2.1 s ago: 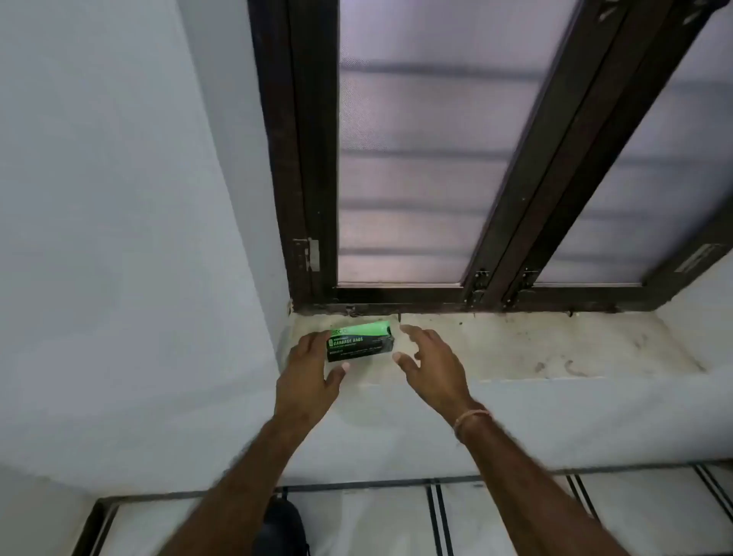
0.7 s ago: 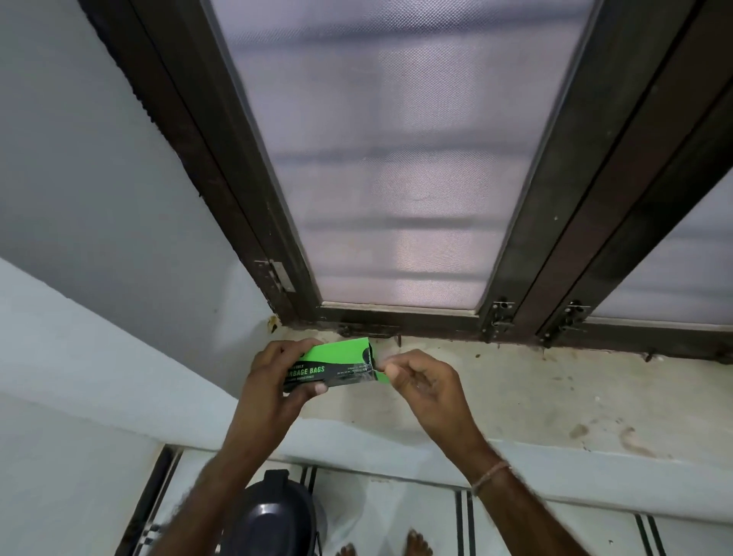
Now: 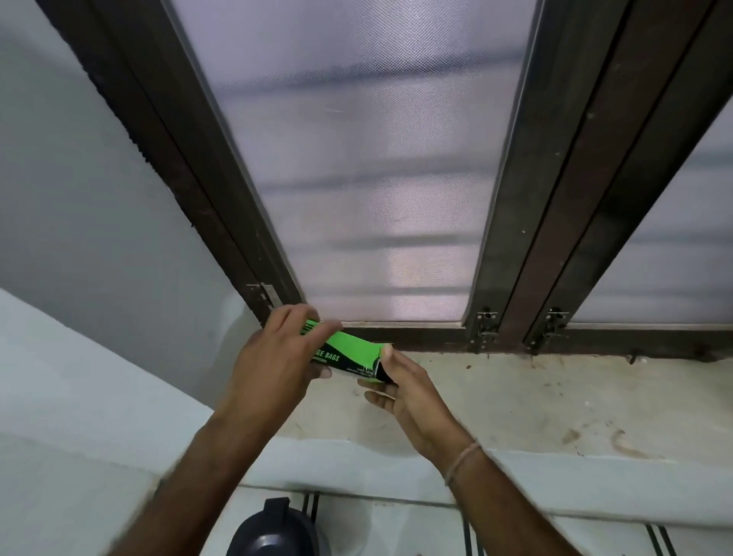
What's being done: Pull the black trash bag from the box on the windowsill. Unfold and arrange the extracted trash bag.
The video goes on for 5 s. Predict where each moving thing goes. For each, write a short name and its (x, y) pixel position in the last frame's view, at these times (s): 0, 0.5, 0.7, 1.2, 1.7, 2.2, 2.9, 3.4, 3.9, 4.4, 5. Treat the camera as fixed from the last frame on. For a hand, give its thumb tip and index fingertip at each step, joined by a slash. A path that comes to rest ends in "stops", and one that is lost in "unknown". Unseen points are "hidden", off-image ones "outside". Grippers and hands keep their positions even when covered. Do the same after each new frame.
green and black garbage bag box: (344, 352) (333, 379) (334, 381) (329, 384) stops
roll of black trash bags: hidden (400, 379) (400, 377) (352, 403) (326, 440) (255, 495) outside outside outside outside outside
black trash bag: hidden hidden hidden hidden (352, 416) (289, 478) (236, 550) outside (233, 554) outside (234, 546)
left hand: (322, 381)/(333, 330) (329, 404)/(334, 360) (333, 399)/(314, 351) (338, 379)/(360, 378) (310, 406)/(344, 399) (246, 453)/(285, 444) (199, 508)/(238, 497) (188, 522)/(230, 507) (186, 522)/(230, 509) (176, 522)/(233, 507) (177, 520)/(233, 505)
right hand: (382, 350)/(364, 351) (412, 383)/(411, 372) (411, 383)/(411, 367) (357, 390)/(358, 399) (367, 375)/(343, 380) (306, 426)/(294, 432) (221, 492)/(232, 502) (224, 503)/(244, 527) (245, 495)/(259, 512) (245, 499)/(251, 518) (259, 484)/(252, 500)

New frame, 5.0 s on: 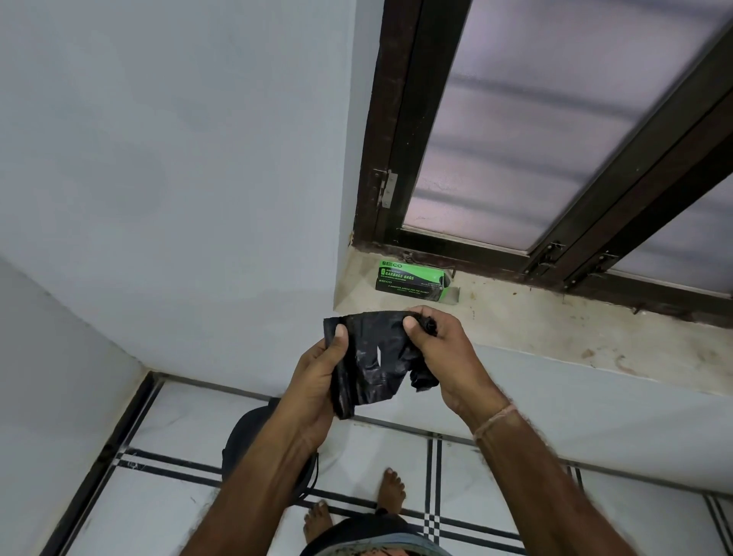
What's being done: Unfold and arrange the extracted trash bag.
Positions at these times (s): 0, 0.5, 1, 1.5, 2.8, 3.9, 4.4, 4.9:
roll of black trash bags: (340, 369) (349, 367) (349, 368) (347, 366) (364, 366) (350, 349) (348, 352) (363, 357)
black trash bag: (381, 357) (386, 357) (390, 361) (386, 359) (401, 366) (411, 367) (425, 366) (435, 362)
left hand: (347, 326)/(368, 334) (343, 323)/(374, 334) (346, 331)/(373, 336) (342, 323)/(369, 332) (359, 326)/(384, 340) (354, 309)/(371, 315) (360, 329)/(368, 341) (363, 334)/(370, 327)
right hand: (406, 316)/(396, 327) (394, 325)/(389, 334) (394, 320)/(389, 335) (390, 332)/(393, 356) (403, 326)/(376, 346) (400, 317)/(399, 342) (397, 327)/(407, 356) (417, 324)/(400, 323)

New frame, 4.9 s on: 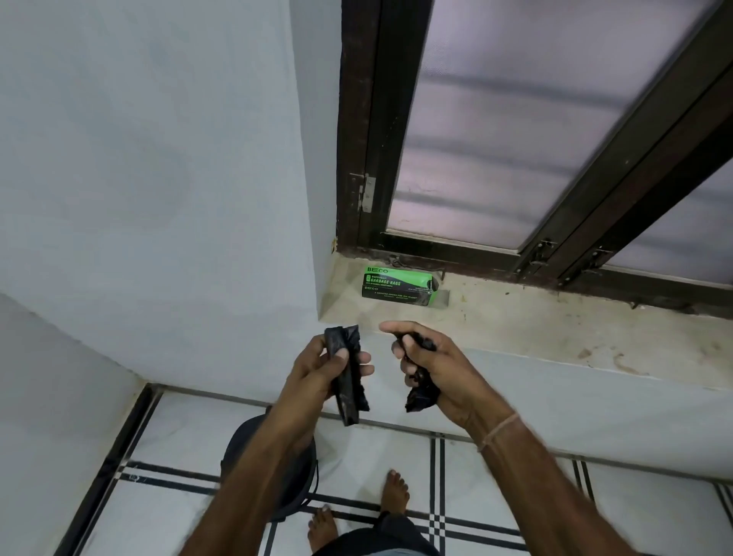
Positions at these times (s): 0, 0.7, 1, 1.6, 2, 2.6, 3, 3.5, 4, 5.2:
green and black garbage bag box: (399, 285) (399, 285) (399, 285) (413, 282) (412, 279) (410, 277) (422, 278) (431, 279) (427, 279) (424, 288)
roll of black trash bags: (345, 374) (425, 306) (440, 295) (473, 281) (468, 275) (461, 276) (458, 272) hidden hidden hidden
black trash bag: (420, 376) (473, 359) (487, 335) (510, 320) (515, 313) (509, 309) (494, 306) (493, 301) (490, 305) (486, 304)
left hand: (344, 350)/(352, 341) (416, 287)/(420, 288) (429, 284)/(422, 290) (424, 299)/(416, 269) (419, 290)/(430, 259) (429, 297)/(439, 254) (442, 295)/(442, 259) (446, 291)/(443, 260) (445, 296)/(438, 265) (447, 305)/(447, 274)
right hand: (400, 336)/(382, 336) (442, 311)/(434, 300) (461, 292)/(454, 285) (491, 283)/(484, 274) (492, 273)/(485, 268) (482, 271)/(474, 268) (466, 268)/(465, 267) (467, 278)/(470, 273) (469, 271)/(464, 262) (455, 281)/(457, 284)

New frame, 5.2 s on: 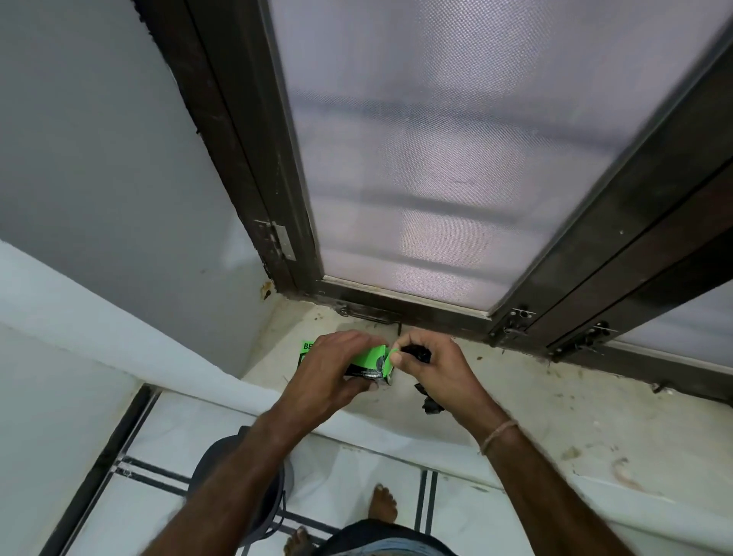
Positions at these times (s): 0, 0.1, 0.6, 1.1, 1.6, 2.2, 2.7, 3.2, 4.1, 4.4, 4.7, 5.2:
green and black garbage bag box: (353, 359) (354, 360) (352, 357) (341, 351) stops
black trash bag: (427, 390) (425, 390) (414, 396) (416, 404) (306, 453) outside outside outside outside outside outside outside
left hand: (380, 384)/(386, 341) (381, 385)/(387, 343) (377, 380)/(382, 342) (363, 378)/(372, 330) (315, 435)/(325, 428) outside outside outside outside outside outside outside
right hand: (392, 353)/(394, 358) (389, 352)/(391, 357) (383, 357)/(391, 356) (388, 361)/(386, 352) (327, 388)/(287, 406) outside outside outside outside outside outside outside

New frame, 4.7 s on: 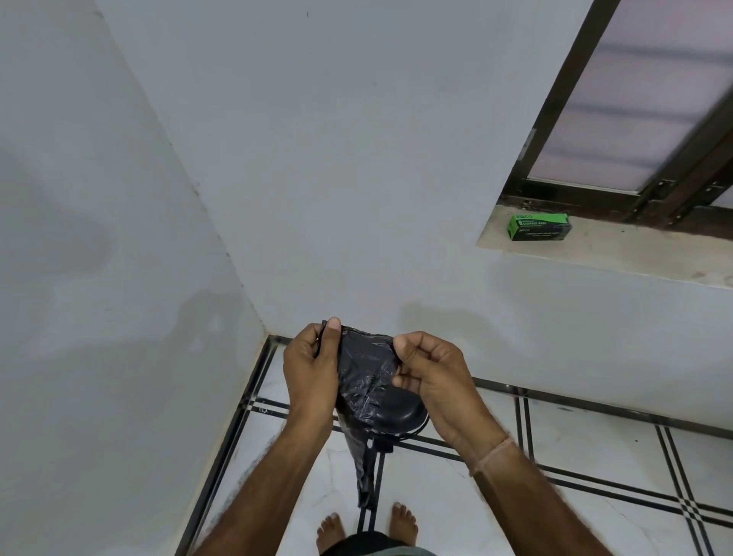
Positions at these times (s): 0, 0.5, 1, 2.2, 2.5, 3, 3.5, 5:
black trash bag: (366, 381) (389, 371) (393, 374) (408, 353) (414, 363) (399, 345) (402, 328) (408, 349)
left hand: (332, 320)/(346, 340) (387, 338)/(393, 345) (381, 327)/(392, 335) (347, 321)/(374, 341) (414, 319)/(420, 332) (426, 341)/(416, 339) (381, 319)/(399, 324) (355, 324)/(362, 308)
right hand: (394, 342)/(389, 347) (394, 327)/(387, 337) (394, 331)/(387, 331) (460, 289)/(449, 301) (428, 280)/(420, 298) (407, 311)/(401, 334) (431, 317)/(414, 326) (452, 316)/(436, 339)

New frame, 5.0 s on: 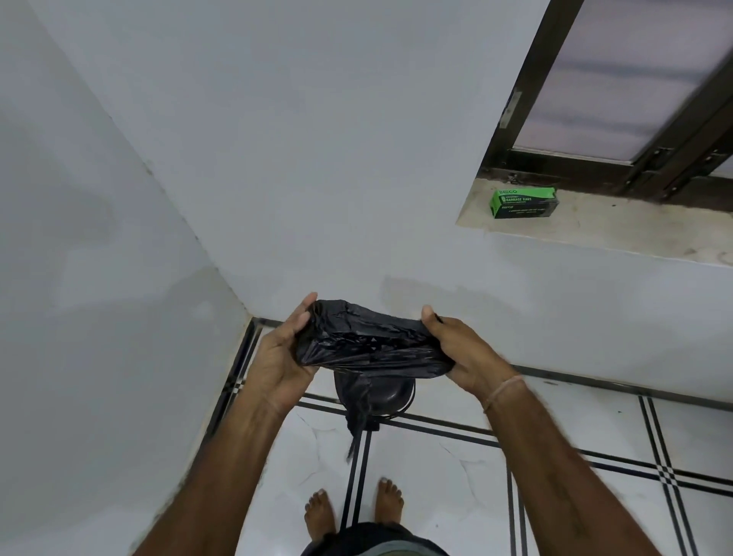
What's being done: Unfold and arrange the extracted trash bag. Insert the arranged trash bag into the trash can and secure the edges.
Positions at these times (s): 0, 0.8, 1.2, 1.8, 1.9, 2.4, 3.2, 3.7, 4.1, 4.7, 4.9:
black trash bag: (371, 345) (373, 240) (361, 240) (335, 377) (328, 376) (325, 348) (352, 372) (361, 361) (367, 368) stops
left hand: (312, 321)/(321, 301) (363, 285)/(348, 235) (329, 273)/(304, 235) (299, 383)/(294, 345) (293, 388)/(290, 352) (268, 364)/(287, 349) (330, 379)/(315, 346) (338, 362)/(330, 342) (340, 371)/(340, 363) (356, 349)/(352, 353) (342, 359)/(349, 351)
right hand: (420, 307)/(403, 333) (370, 298)/(381, 268) (395, 261)/(408, 225) (367, 389)/(365, 364) (365, 378)/(365, 355) (377, 335)/(381, 320) (375, 378)/(391, 355) (384, 367)/(390, 346) (394, 368)/(402, 355) (395, 366)/(401, 348) (395, 364)/(400, 346)

